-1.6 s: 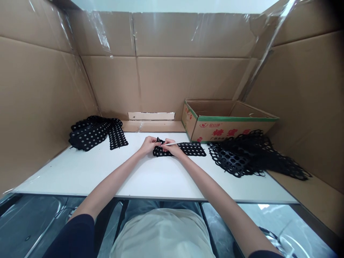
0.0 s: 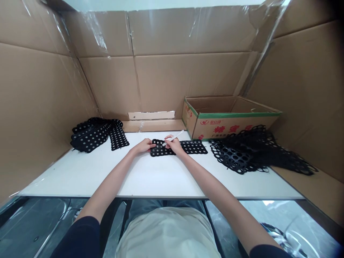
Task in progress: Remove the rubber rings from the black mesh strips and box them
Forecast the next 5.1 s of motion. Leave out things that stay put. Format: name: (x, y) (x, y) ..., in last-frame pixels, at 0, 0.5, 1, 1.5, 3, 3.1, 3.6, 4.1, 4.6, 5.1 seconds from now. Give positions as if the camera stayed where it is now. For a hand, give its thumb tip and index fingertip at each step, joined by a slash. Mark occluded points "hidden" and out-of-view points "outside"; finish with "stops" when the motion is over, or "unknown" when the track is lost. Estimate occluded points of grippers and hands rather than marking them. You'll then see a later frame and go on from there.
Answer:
left hand: (157, 145)/(151, 149) (158, 144)/(151, 148) (157, 143)/(151, 147) (156, 143)/(151, 147) (162, 142)/(158, 147) stops
right hand: (164, 140)/(166, 140) (165, 145)/(169, 144) stops

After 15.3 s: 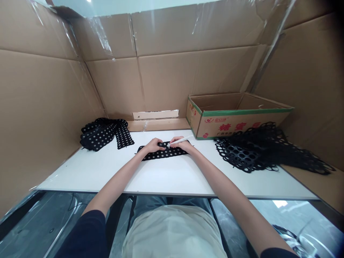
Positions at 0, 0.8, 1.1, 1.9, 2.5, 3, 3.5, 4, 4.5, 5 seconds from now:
white pen-shaped tool: (178, 141) (178, 141) (178, 141) (179, 141) (179, 142) (178, 143) (188, 137) (186, 138) (180, 138) (189, 140)
right hand: (171, 146)/(170, 145) (170, 145)/(172, 146) (170, 145)/(172, 146) (169, 143)/(175, 145) (169, 144)/(174, 145) (170, 145)/(175, 145) (176, 139)/(182, 142) (174, 136)/(179, 140) (173, 135)/(177, 138) (178, 142)/(180, 143)

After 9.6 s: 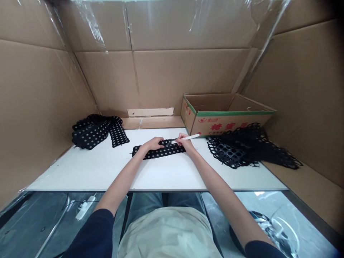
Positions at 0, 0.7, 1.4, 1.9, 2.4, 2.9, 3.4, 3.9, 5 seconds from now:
white pen-shaped tool: (187, 138) (184, 139) (183, 140) (184, 139) (183, 140) (181, 141) (184, 142) (184, 141) (188, 138)

